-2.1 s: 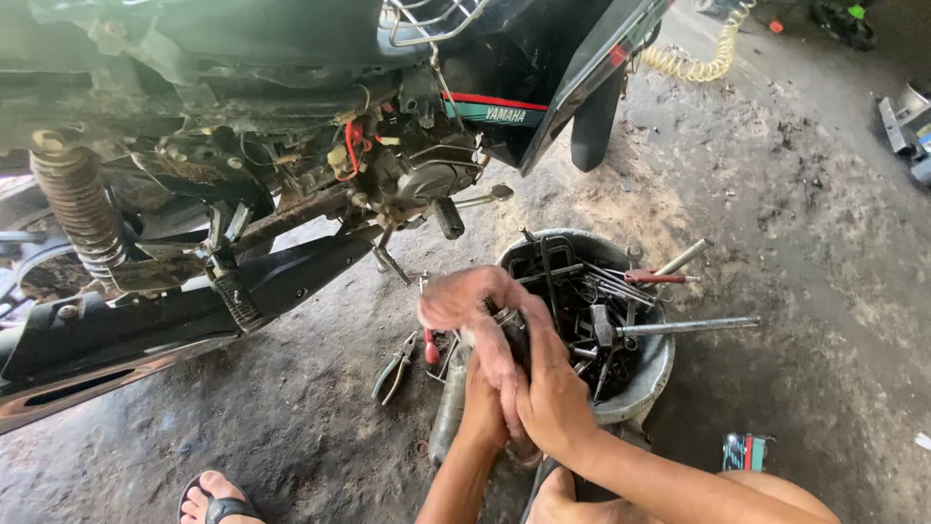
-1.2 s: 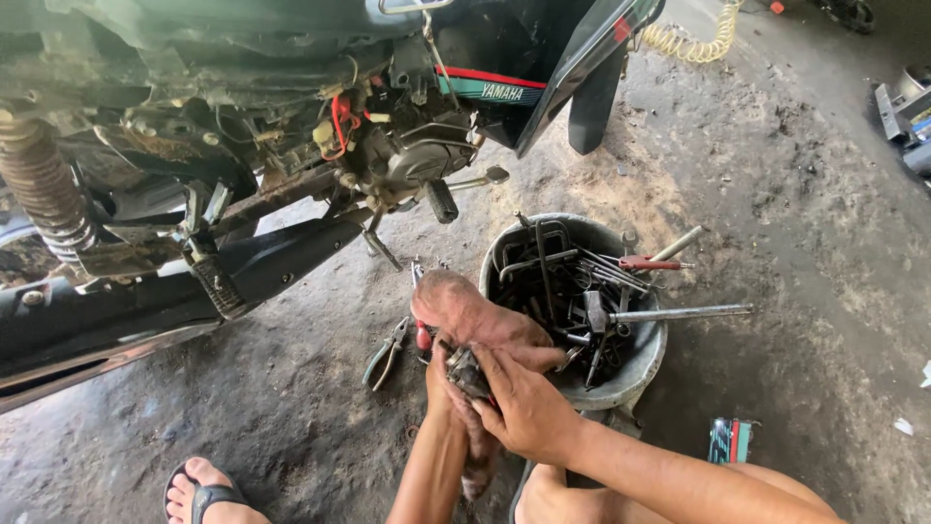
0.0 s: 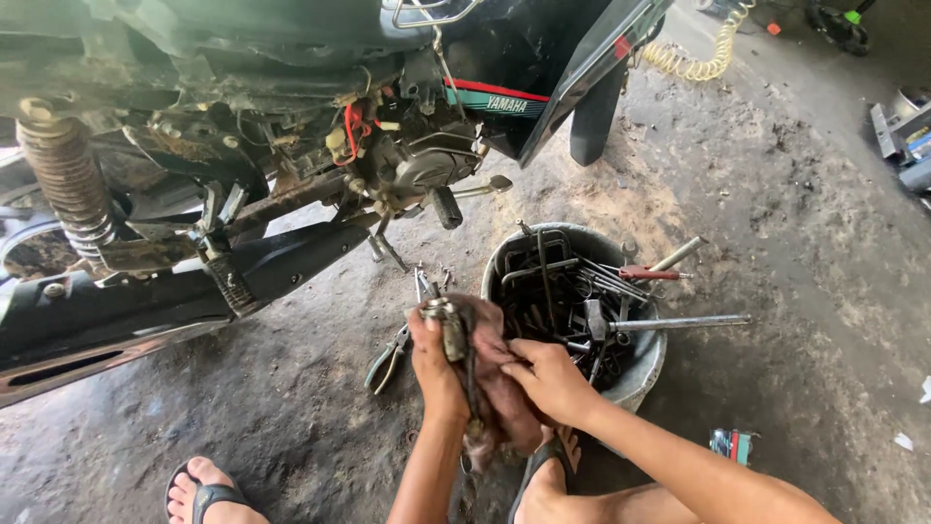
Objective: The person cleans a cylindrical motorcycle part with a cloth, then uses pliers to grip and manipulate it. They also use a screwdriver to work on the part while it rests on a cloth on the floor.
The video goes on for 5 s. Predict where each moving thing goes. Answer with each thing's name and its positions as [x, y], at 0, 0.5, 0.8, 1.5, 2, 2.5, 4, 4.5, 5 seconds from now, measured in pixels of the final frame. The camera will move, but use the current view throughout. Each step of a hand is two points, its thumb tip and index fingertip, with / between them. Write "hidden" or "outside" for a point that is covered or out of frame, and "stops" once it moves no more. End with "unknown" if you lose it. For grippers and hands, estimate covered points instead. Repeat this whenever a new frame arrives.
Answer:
cylindrical metal starter motor with cable: [451, 332] [443, 324] [496, 352] [496, 332] [505, 350] [501, 370] [503, 369] [507, 391] [506, 384]
dirty pink cloth: [495, 371] [490, 378] [479, 383] [463, 347] [475, 387] [470, 389] [458, 385] [468, 388] [461, 396]
left hand: [430, 321]/[433, 302] [427, 321]/[425, 311] [477, 331]/[477, 321] [430, 357]/[450, 322] [483, 347]/[489, 333] [485, 343]/[488, 343] [470, 367]/[451, 329] [473, 342]/[484, 338] [469, 339]/[483, 339]
right hand: [505, 367]/[506, 351] [511, 325]/[508, 296] [492, 382]/[489, 313] [512, 325]/[503, 324] [500, 360]/[495, 350] [494, 394]/[509, 354] [518, 374]/[505, 357] [516, 417]/[510, 367] [512, 412]/[515, 355]

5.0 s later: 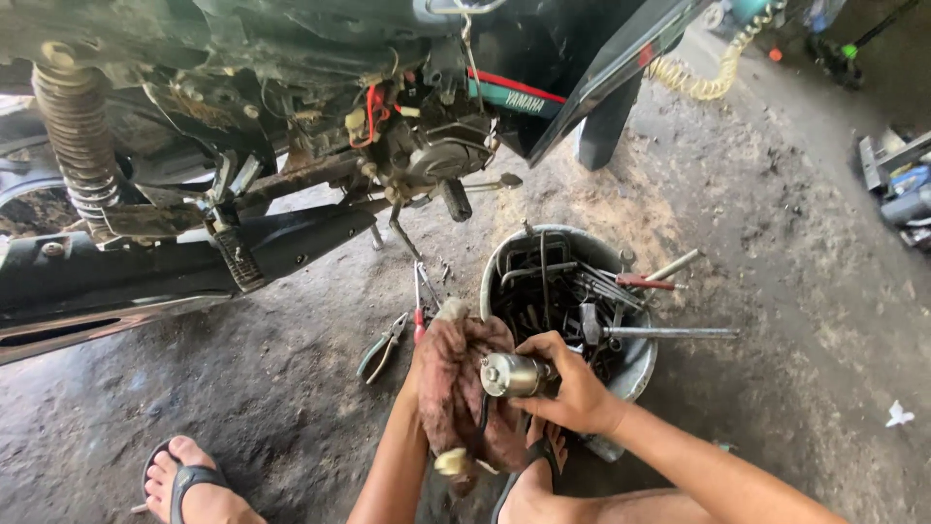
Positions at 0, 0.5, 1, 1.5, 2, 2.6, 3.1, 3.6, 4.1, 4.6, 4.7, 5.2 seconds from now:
cylindrical metal starter motor with cable: [514, 376] [524, 373] [541, 373] [540, 377] [526, 390] [536, 377] [536, 381] [537, 375] [545, 370] [545, 371] [548, 370] [538, 381]
dirty pink cloth: [460, 386] [458, 344] [462, 338] [448, 344] [455, 368] [470, 365] [475, 370] [478, 392] [482, 395] [478, 401] [479, 401] [475, 387]
left hand: [473, 330]/[486, 332] [523, 372]/[517, 340] [498, 394]/[503, 361] [513, 377]/[518, 341] [435, 315]/[417, 296] [497, 369]/[500, 341] [498, 368]/[507, 344] [486, 355]/[502, 328] [482, 351]/[497, 330] [483, 350]/[503, 330] [483, 352]/[505, 335] [485, 353]/[492, 327]
right hand: [517, 404]/[524, 348] [519, 402]/[517, 349] [534, 407]/[520, 359] [533, 413]/[516, 364] [525, 410]/[520, 356] [524, 400]/[515, 350] [522, 411]/[512, 360] [526, 414]/[518, 365] [539, 409]/[528, 361] [552, 406]/[521, 372] [560, 400]/[526, 373] [538, 418]/[525, 379]

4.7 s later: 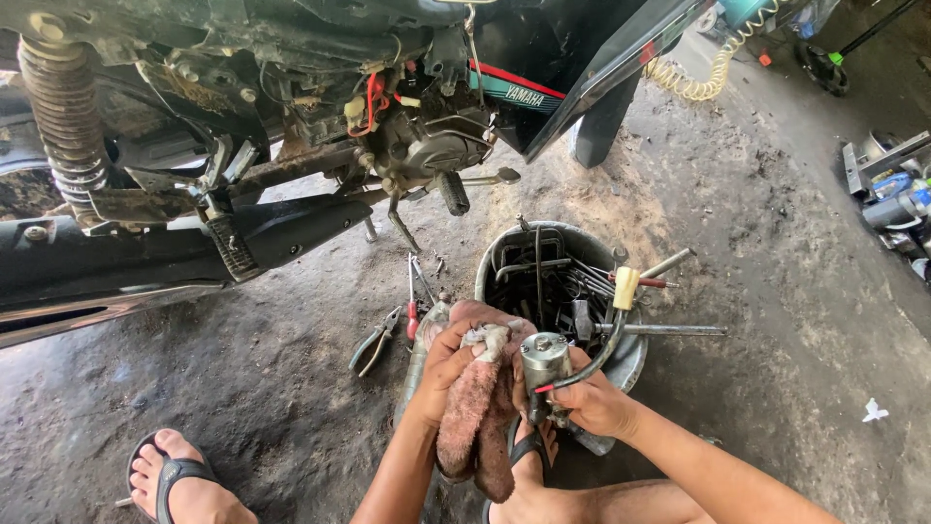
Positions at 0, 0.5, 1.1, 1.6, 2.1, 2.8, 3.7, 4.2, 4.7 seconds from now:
cylindrical metal starter motor with cable: [545, 362] [536, 373] [524, 376] [527, 371] [537, 376] [534, 381] [533, 375] [523, 345] [542, 349]
dirty pink cloth: [477, 393] [473, 379] [464, 349] [483, 378] [472, 333] [460, 325] [470, 339] [459, 349] [490, 387]
left hand: [482, 344]/[504, 327] [484, 345]/[490, 320] [519, 343]/[514, 335] [503, 332]/[502, 323] [516, 389]/[518, 365] [498, 388]/[497, 361] [487, 401]/[484, 375] [515, 378]/[516, 354] [504, 372]/[489, 367]
right hand: [558, 393]/[523, 365] [536, 411]/[523, 371] [519, 409]/[534, 366] [521, 400]/[533, 351] [540, 410]/[536, 349] [527, 424]/[510, 369] [536, 406]/[526, 358] [534, 357]/[524, 317] [536, 363]/[544, 319]

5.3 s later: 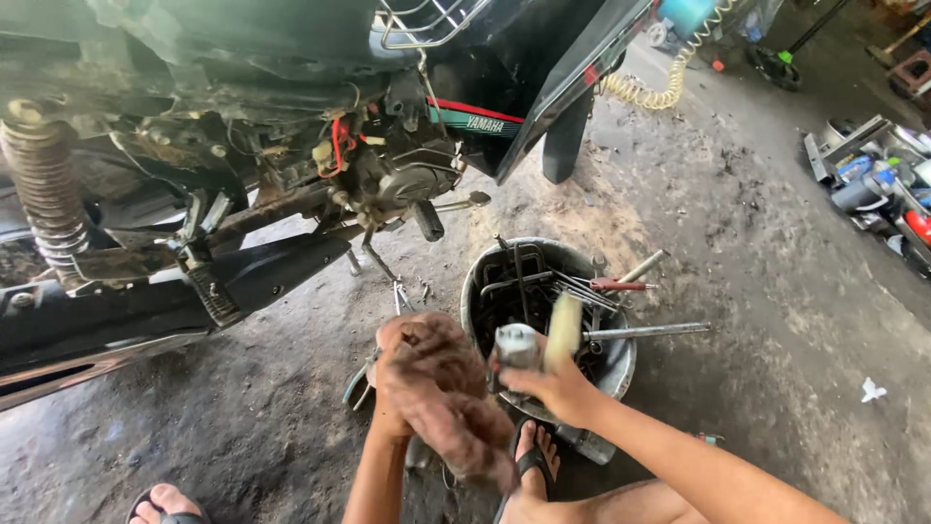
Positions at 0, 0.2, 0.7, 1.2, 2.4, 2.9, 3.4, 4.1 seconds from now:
cylindrical metal starter motor with cable: [516, 351] [516, 344] [500, 344] [452, 347] [491, 361] [492, 359] [491, 348] [496, 357]
dirty pink cloth: [444, 393] [439, 394] [454, 372] [469, 405] [445, 389] [449, 385] [473, 396] [414, 350]
left hand: [448, 351]/[431, 343] [459, 360]/[445, 338] [507, 385]/[481, 337] [417, 357]/[433, 340] [388, 341]/[409, 361] [443, 359]/[436, 337] [455, 365]/[456, 343] [458, 391]/[445, 382]
right hand: [503, 376]/[498, 358] [520, 326]/[495, 340] [520, 332]/[501, 311] [501, 390]/[496, 379] [508, 329]/[498, 342] [487, 361]/[495, 341] [494, 352]/[502, 327] [501, 329]/[503, 364]

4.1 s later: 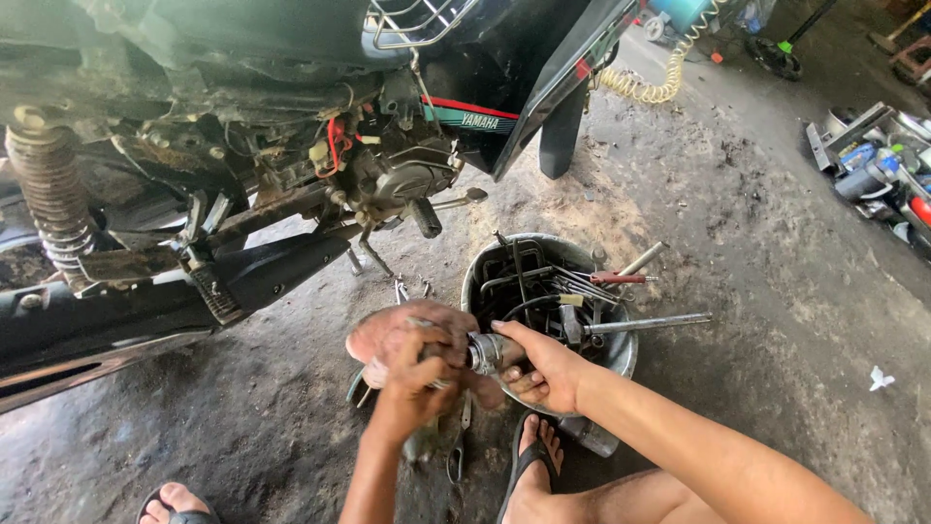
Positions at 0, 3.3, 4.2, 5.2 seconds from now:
cylindrical metal starter motor with cable: [495, 352] [345, 348] [407, 329] [443, 321]
dirty pink cloth: [415, 346] [330, 381] stops
metal locking pliers: hidden hidden [532, 293] [554, 286]
left hand: [457, 386]/[445, 377] [310, 376]/[340, 374] [390, 307]/[411, 313] [435, 295]/[454, 299]
right hand: [499, 324]/[502, 359] [488, 258]/[495, 254] [529, 294]/[538, 293] [548, 317]/[546, 328]

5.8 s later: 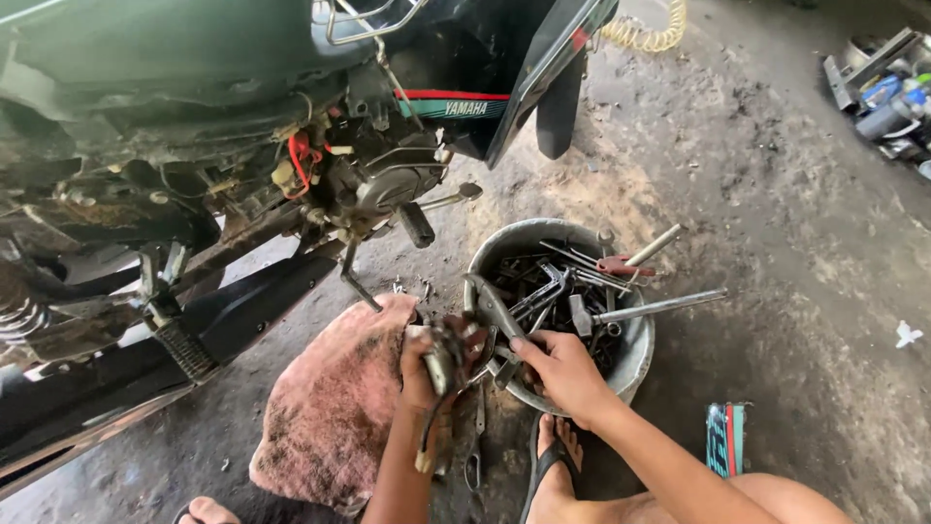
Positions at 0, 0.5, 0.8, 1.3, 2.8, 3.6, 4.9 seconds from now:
cylindrical metal starter motor with cable: [441, 365] [460, 365] [472, 371] [433, 360] [450, 369] [463, 388] [437, 341]
metal locking pliers: [502, 320] [494, 318] [486, 320] [454, 320] [471, 308] [529, 315] [507, 413]
left hand: [429, 340]/[456, 330] [445, 334]/[466, 326] [460, 336]/[480, 329] [408, 338]/[432, 312] [438, 338]/[456, 327] [477, 384]/[490, 361] [406, 319]/[430, 319]
right hand: [516, 344]/[516, 364] [506, 341]/[513, 354] [511, 342]/[513, 345] [515, 362]/[521, 346] [510, 354]/[520, 337] [531, 352]/[519, 356] [516, 452]/[495, 436]

